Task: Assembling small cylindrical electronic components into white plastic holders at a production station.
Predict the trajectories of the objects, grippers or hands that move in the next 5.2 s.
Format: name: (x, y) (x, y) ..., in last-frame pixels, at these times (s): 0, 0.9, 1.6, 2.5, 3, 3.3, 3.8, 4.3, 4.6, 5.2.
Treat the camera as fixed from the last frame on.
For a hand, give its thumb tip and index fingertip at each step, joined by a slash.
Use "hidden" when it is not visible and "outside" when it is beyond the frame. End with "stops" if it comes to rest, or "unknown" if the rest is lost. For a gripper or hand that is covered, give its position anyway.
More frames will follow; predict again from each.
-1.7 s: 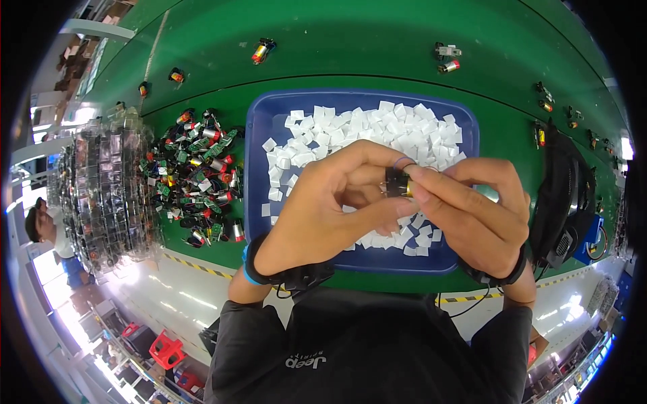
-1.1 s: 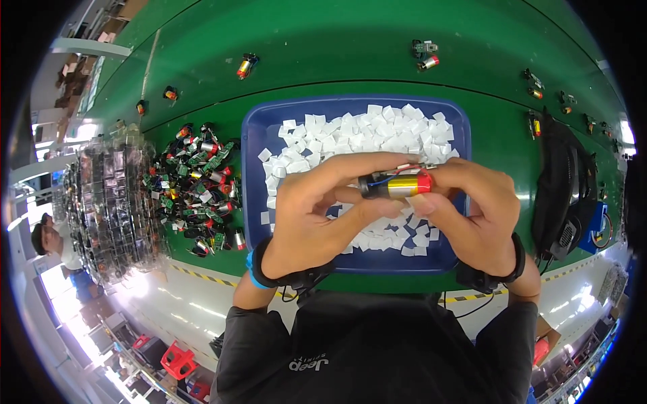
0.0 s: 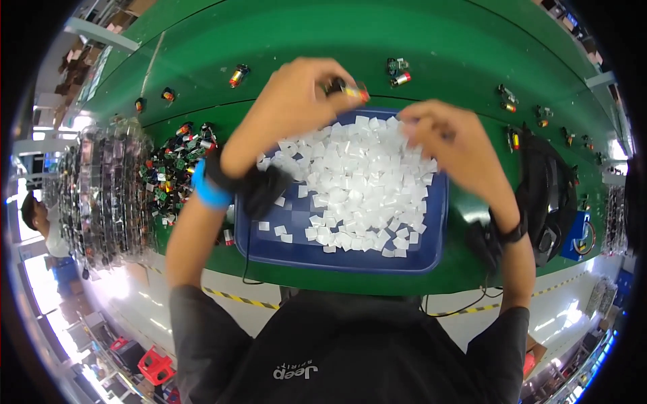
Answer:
red-capped battery and circuit board assembly: (346, 90) (249, 73) stops
red-capped battery and circuit board assembly: (398, 73) (377, 156) (380, 172) (384, 142) (372, 143) (371, 142) (380, 154) (370, 155) (368, 158) (371, 145)
left hand: (353, 98)/(348, 84) (367, 134)/(373, 124) (373, 160)/(380, 148) (367, 175)/(381, 157) (374, 174)/(374, 157) (373, 177)/(365, 149) (369, 176)/(371, 158) (364, 159)/(377, 145) (374, 186)/(381, 154) (379, 174)/(376, 135)
right hand: (406, 128)/(404, 113) (400, 158)/(396, 149) (391, 184)/(394, 175) (406, 175)/(413, 163) (402, 170)/(406, 159) (415, 147)/(418, 132) (406, 173)/(403, 142) (408, 184)/(403, 163) (406, 173)/(399, 158) (406, 179)/(422, 150)

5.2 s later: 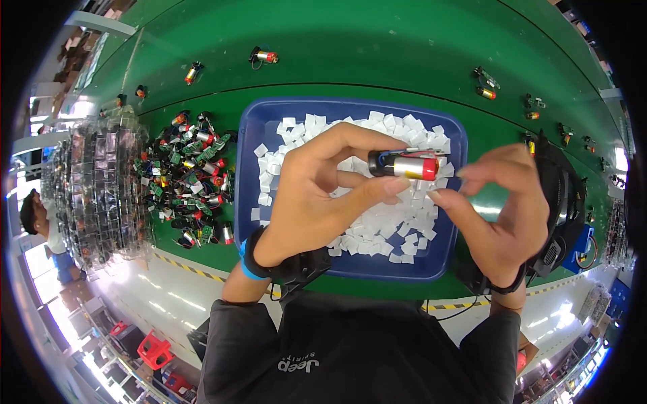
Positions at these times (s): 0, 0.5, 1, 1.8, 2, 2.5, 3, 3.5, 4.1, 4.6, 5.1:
red-capped battery and circuit board assembly: (404, 166) (423, 177) (430, 187) (287, 52) stops
red-capped battery and circuit board assembly: hidden hidden hidden hidden hidden hidden (210, 138) (448, 171) (426, 186) (430, 186) (409, 177)
left hand: (402, 187)/(401, 141) (398, 188)/(409, 150) (410, 199)/(420, 160) (242, 75)/(244, 55) (210, 129)/(214, 112) (220, 138)/(225, 113) (211, 145)/(209, 134) (419, 185)/(419, 158) (394, 178)/(404, 144) (390, 208)/(408, 177) (400, 193)/(396, 171)
right hand: (431, 195)/(455, 167) (419, 194)/(427, 174) (417, 203)/(440, 188) (430, 193)/(438, 171) (425, 193)/(425, 152) (426, 192)/(428, 153) (421, 202)/(421, 172) (426, 197)/(448, 144) (424, 190)/(426, 153) (439, 189)/(446, 126) (437, 193)/(462, 123)

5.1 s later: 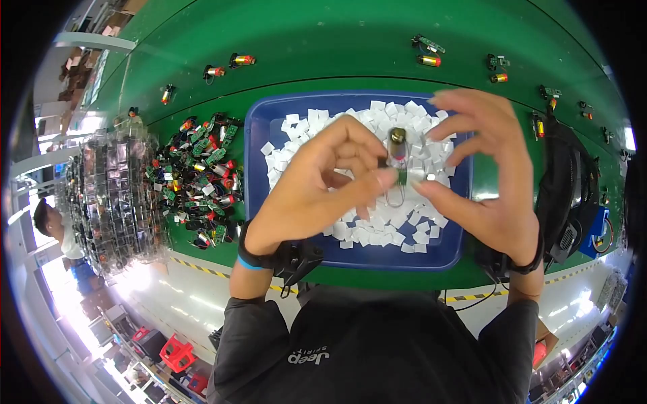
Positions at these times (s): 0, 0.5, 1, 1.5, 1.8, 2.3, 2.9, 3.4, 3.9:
red-capped battery and circuit board assembly: (397, 164) (394, 141) (399, 146) (404, 155) (410, 154) (425, 145) (429, 166) (422, 168) (412, 171)
left hand: (390, 180)/(386, 159) (389, 174)/(378, 149) (396, 186)/(386, 145) (392, 192)/(394, 149) (396, 195)/(398, 150) (404, 195)/(411, 146) (399, 192)/(408, 152) (402, 181)/(405, 142) (401, 186)/(424, 154)
right hand: (430, 178)/(443, 102) (432, 171)/(435, 156) (424, 166)/(430, 147) (416, 185)/(429, 165) (420, 183)/(430, 165) (427, 157)/(440, 147) (441, 179)/(443, 156) (439, 208)/(446, 190) (442, 193)/(443, 183)

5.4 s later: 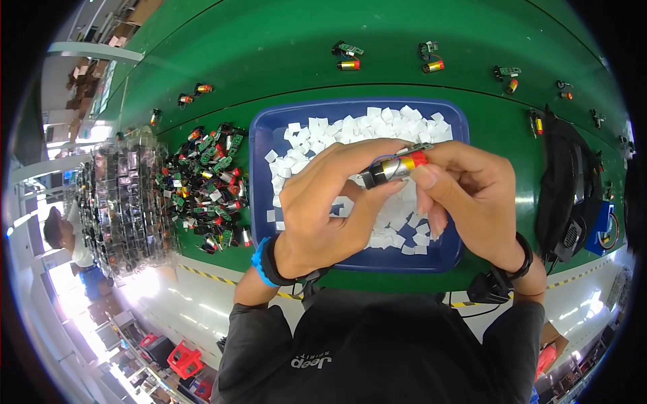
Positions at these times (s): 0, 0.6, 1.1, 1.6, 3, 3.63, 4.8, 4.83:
red-capped battery and circuit board assembly: (395, 168) (294, 61) (221, 70) stops
red-capped battery and circuit board assembly: (348, 57) (348, 57) (338, 77) (384, 166) (380, 158) (395, 163) (353, 189) (351, 187)
left hand: (391, 183)/(392, 146) (301, 55)/(289, 47) (329, 75)/(329, 54) (364, 164)/(395, 121) (386, 181)/(386, 164) (388, 178)/(393, 161) (367, 155)/(397, 165) (365, 151)/(398, 162)
right hand: (420, 169)/(407, 170) (397, 214)/(389, 180) (418, 187)/(418, 167) (423, 180)/(422, 152) (414, 171)/(420, 161) (424, 165)/(422, 140) (413, 206)/(409, 198) (413, 205)/(409, 197)

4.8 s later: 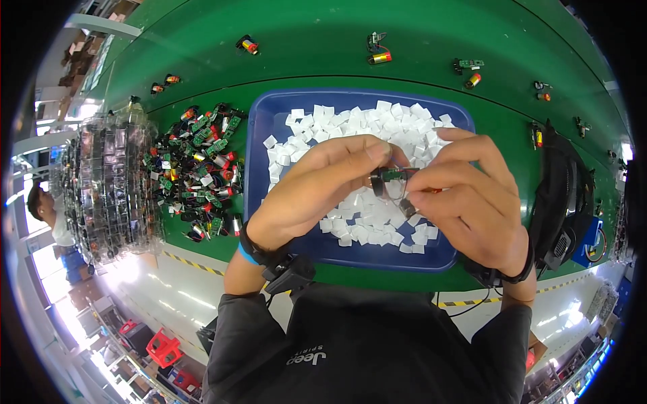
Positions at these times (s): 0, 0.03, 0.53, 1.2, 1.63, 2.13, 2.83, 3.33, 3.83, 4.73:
red-capped battery and circuit board assembly: (396, 186) (396, 183) (393, 169) (410, 167) (433, 175) (431, 166) (289, 60) (249, 40) stops
red-capped battery and circuit board assembly: (379, 49) (379, 49) (379, 49) (379, 49) (379, 49) (379, 49) (336, 49) (455, 111) (454, 159) (401, 136)
left hand: (381, 148)/(407, 162) (379, 144)/(409, 159) (387, 186)/(402, 153) (397, 191)/(396, 145) (399, 194)/(406, 148) (402, 175)/(409, 143) (335, 31)/(326, 22) (420, 101)/(428, 95) (401, 157)/(419, 137) (383, 147)/(390, 131)
right hand: (420, 205)/(420, 197) (420, 204)/(421, 196) (429, 190)/(426, 172) (436, 189)/(451, 162) (417, 198)/(430, 174) (413, 186)/(418, 163) (408, 205)/(415, 179) (410, 190)/(416, 170) (429, 191)/(454, 172) (418, 175)/(428, 161)

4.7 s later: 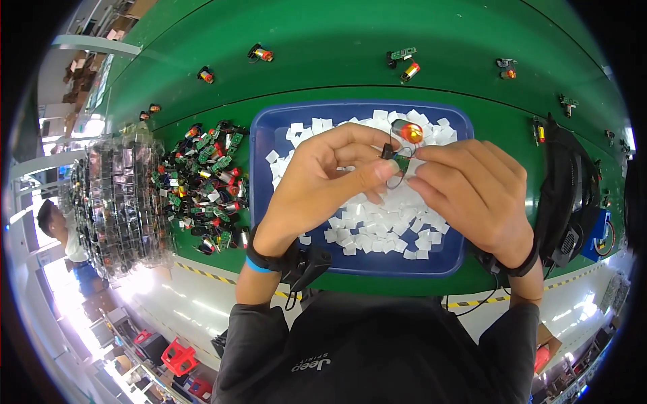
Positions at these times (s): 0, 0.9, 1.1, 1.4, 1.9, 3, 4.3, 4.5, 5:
red-capped battery and circuit board assembly: (401, 148) (397, 136) (402, 141) (403, 160) (385, 185) (389, 173) (398, 157) (294, 71) hidden
red-capped battery and circuit board assembly: (404, 64) (404, 64) (404, 64) (404, 64) (404, 64) (404, 64) (404, 64) (404, 64) (336, 69)
left hand: (386, 159)/(393, 142) (386, 160)/(381, 134) (391, 162)/(386, 135) (388, 173)/(390, 152) (360, 155)/(387, 167) (384, 194)/(402, 161) (385, 157)/(386, 128) (296, 76)/(292, 69) (325, 70)/(325, 56)
right hand: (423, 184)/(431, 170) (439, 148)/(445, 138) (443, 138)/(447, 126) (422, 169)/(428, 144) (416, 212)/(413, 196) (429, 195)/(416, 176) (408, 176)/(409, 170) (403, 194)/(409, 177) (416, 201)/(427, 185)

